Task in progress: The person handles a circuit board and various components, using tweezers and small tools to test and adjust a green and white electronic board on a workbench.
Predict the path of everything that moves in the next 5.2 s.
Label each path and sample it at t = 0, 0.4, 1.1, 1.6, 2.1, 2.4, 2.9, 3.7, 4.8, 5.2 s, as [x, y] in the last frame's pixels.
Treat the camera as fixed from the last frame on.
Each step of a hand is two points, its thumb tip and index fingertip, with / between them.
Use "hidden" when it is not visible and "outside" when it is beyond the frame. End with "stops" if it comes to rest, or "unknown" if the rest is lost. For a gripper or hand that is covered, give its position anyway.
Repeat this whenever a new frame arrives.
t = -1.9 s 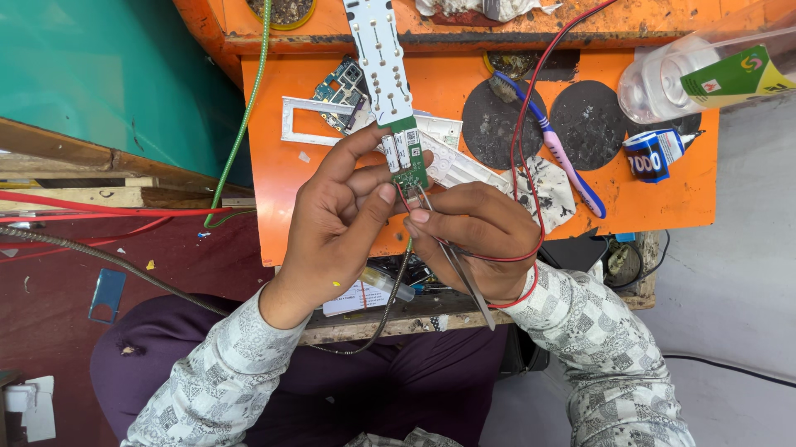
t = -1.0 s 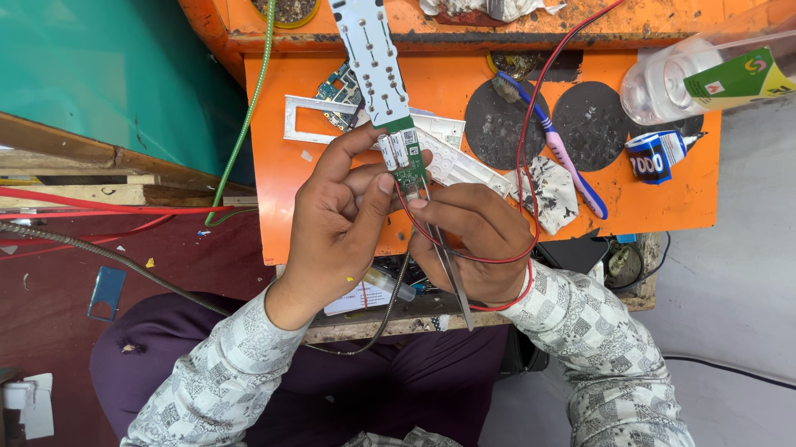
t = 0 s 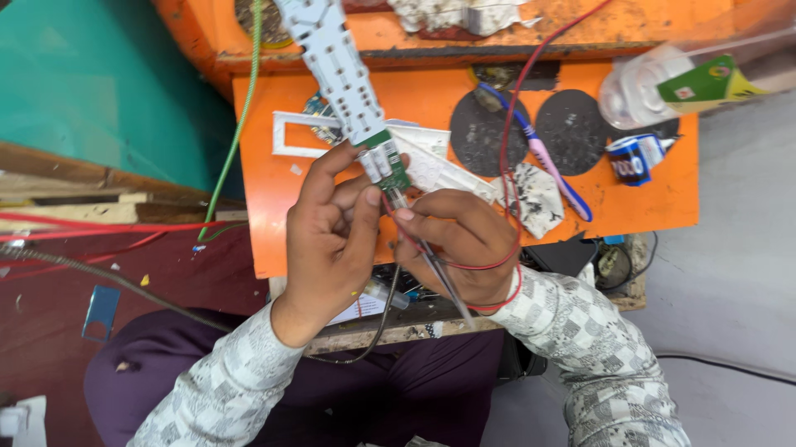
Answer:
right hand: [402, 228]/[404, 215] [395, 234]/[403, 217] [400, 231]/[407, 217] [405, 228]/[414, 214] [400, 231]/[408, 217] [397, 234]/[403, 215] [397, 232]/[406, 215] [396, 230]/[409, 212] [386, 234]/[392, 217] [386, 234]/[392, 217]

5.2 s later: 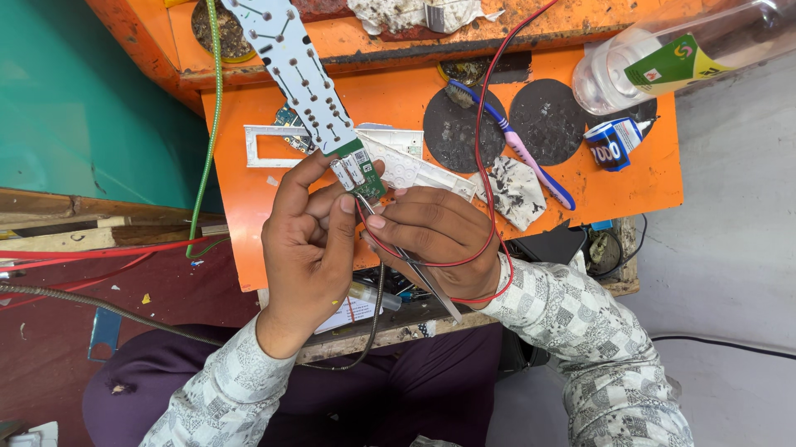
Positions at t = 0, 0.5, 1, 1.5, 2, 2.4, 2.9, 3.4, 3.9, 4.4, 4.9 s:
green and white circuit board: [312, 99] [317, 104] [322, 105] [311, 98] [312, 99] [321, 100] [326, 98] [328, 98] [325, 99] [326, 99] [339, 101]
metal tweezers: [412, 262] [411, 262] [412, 261] [412, 260] [411, 262] [420, 259] [420, 259] [420, 265] [414, 264] [422, 252] [431, 255]
green charging cable with white plug: [382, 267] [383, 268] [381, 266] [381, 264] [381, 265] [381, 256] [380, 250] [381, 255] [379, 252] [379, 240] [380, 244]
left hand: [351, 202]/[339, 155] [351, 202]/[337, 155] [351, 201]/[337, 152] [348, 201]/[335, 155] [349, 203]/[336, 156] [351, 203]/[339, 152] [360, 207]/[341, 150] [366, 208]/[345, 149] [361, 205]/[342, 148] [362, 203]/[338, 144] [370, 208]/[347, 147]
right hand: [371, 238]/[373, 221] [368, 239]/[375, 222] [371, 239]/[378, 223] [364, 240]/[373, 221] [364, 242]/[372, 222] [376, 236]/[381, 218] [379, 236]/[382, 219] [377, 239]/[378, 223] [378, 228]/[381, 223] [395, 220]/[390, 205] [399, 236]/[398, 222]

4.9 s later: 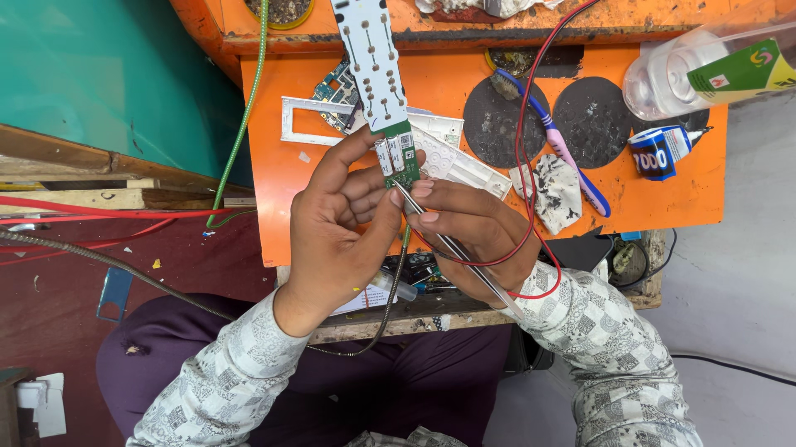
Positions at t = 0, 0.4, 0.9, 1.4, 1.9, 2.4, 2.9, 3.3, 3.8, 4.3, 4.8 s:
green and white circuit board: [379, 82] [370, 83] [358, 80] [360, 80] [362, 83] [365, 81] [378, 83] [383, 83] [385, 84] [372, 81] [372, 80]
metal tweezers: [458, 250] [451, 258] [438, 265] [434, 265] [439, 268] [455, 244] [456, 247] [474, 229] [476, 227] [469, 231] [469, 233]
thin red test wire: [531, 201] [532, 204] [526, 203] [526, 203] [523, 203] [520, 194] [538, 197] [546, 197] [546, 194] [537, 197] [537, 197]
left hand: [399, 196]/[382, 130] [396, 197]/[375, 130] [389, 195]/[367, 128] [389, 195]/[367, 131] [389, 196]/[367, 127] [388, 189]/[362, 121] [395, 192]/[371, 122] [398, 194]/[376, 125] [397, 194]/[373, 128] [389, 198]/[370, 134] [389, 197]/[368, 133]
right hand: [425, 227]/[429, 212] [410, 225]/[435, 224] [407, 244]/[409, 230] [397, 243]/[401, 232] [393, 248]/[400, 240] [424, 209]/[421, 187] [414, 235]/[431, 223] [424, 220]/[453, 202] [422, 214]/[444, 202] [415, 213]/[439, 207] [414, 218]/[440, 207]

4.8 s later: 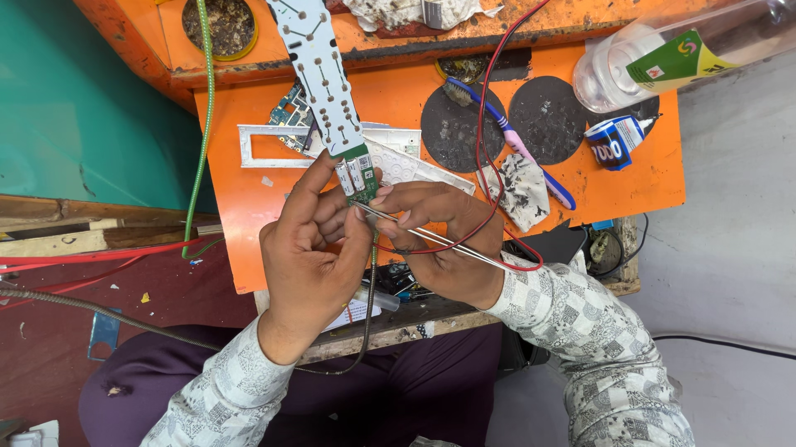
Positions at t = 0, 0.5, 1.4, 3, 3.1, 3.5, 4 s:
green and white circuit board: [330, 99] [330, 99] [335, 101] hidden hidden hidden [404, 142]
metal tweezers: [439, 240] [439, 244] [444, 249] [504, 269] [504, 268] [504, 267] [518, 281]
thin red test wire: [500, 199] [501, 201] [505, 202] [529, 195] [529, 194] [525, 193] [540, 202]
right hand: [385, 229]/[407, 217] [384, 231]/[406, 219] [394, 228]/[412, 218] [483, 269]/[464, 248] [479, 261]/[463, 247] [481, 261]/[469, 244] [492, 275]/[484, 254]

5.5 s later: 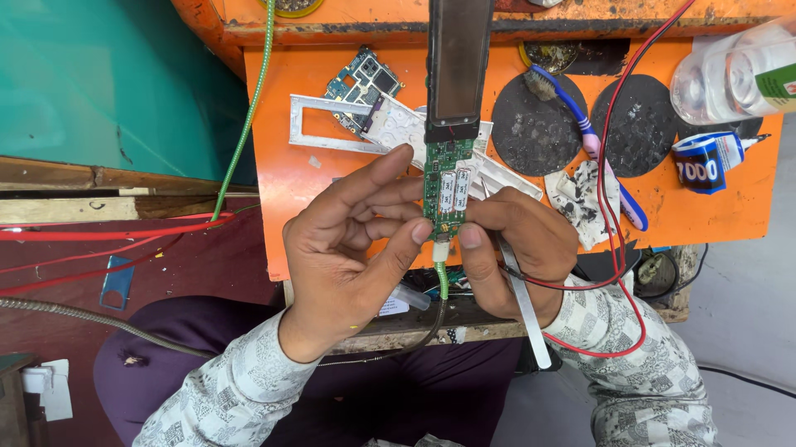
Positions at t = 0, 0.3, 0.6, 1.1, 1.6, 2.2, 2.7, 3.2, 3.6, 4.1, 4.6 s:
green and white circuit board: [455, 106] [456, 106] [462, 111] [432, 120] [432, 120] [439, 123] stops
green charging cable with white plug: [442, 273] [442, 273] [442, 274] [440, 279] [438, 279] [436, 281] [436, 285] stops
left hand: [424, 230]/[402, 156] [424, 230]/[408, 166] [428, 230]/[416, 165] [431, 231]/[432, 201] [432, 231]/[430, 207] [426, 230]/[431, 207] [401, 217]/[430, 202] [404, 217]/[430, 202] [407, 222]/[427, 206] [410, 227]/[425, 205] [429, 236]/[432, 197]
right hand: [467, 224]/[471, 219] [468, 226]/[471, 218] [467, 228]/[469, 220] [456, 237]/[463, 228] [449, 241]/[460, 229] [451, 241]/[459, 231] [454, 241]/[460, 231] [455, 243]/[462, 233] stops

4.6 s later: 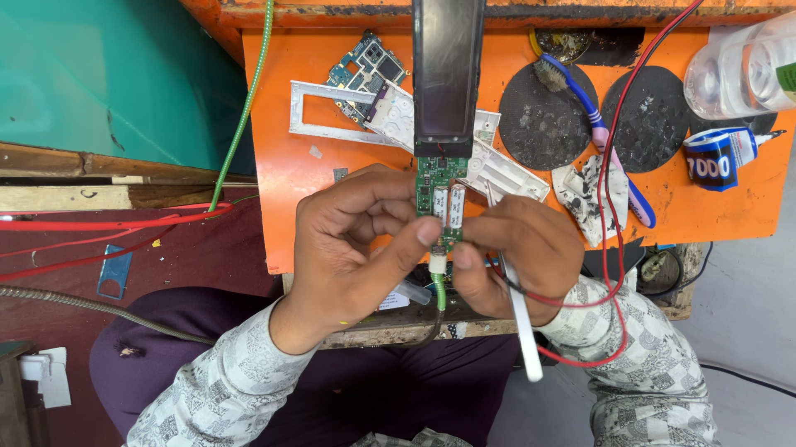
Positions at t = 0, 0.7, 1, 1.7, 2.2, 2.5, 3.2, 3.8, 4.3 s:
green and white circuit board: [445, 112] [398, 147] [525, 278] [479, 184] [450, 124] [449, 78] [456, 89] [398, 188] [380, 320]
metal tweezers: [515, 292] [540, 316] [539, 313] [537, 308] [532, 335] [489, 305] hidden hidden hidden
thin red test wire: [613, 226] [630, 222] [631, 233] [603, 207] [629, 222] [643, 221] [556, 205] [551, 311] [551, 311]
green charging cable with white plug: [439, 283] [444, 330] [441, 328] [433, 325] [428, 322] [435, 249] [433, 260] [465, 333] outside
left hand: [434, 229]/[436, 189] [416, 286]/[468, 235] outside/[487, 427] outside/[522, 434] [427, 264]/[478, 219] [435, 172]/[480, 146] [448, 170]/[496, 142] [454, 303]/[475, 271] [398, 395]/[438, 374]
right hand: [458, 240]/[470, 228] [490, 296]/[504, 278] [499, 310]/[514, 282] [490, 289]/[502, 271] [481, 305]/[484, 276] [430, 273]/[466, 268] [470, 284]/[487, 271] [460, 337]/[464, 322] outside/[464, 425]

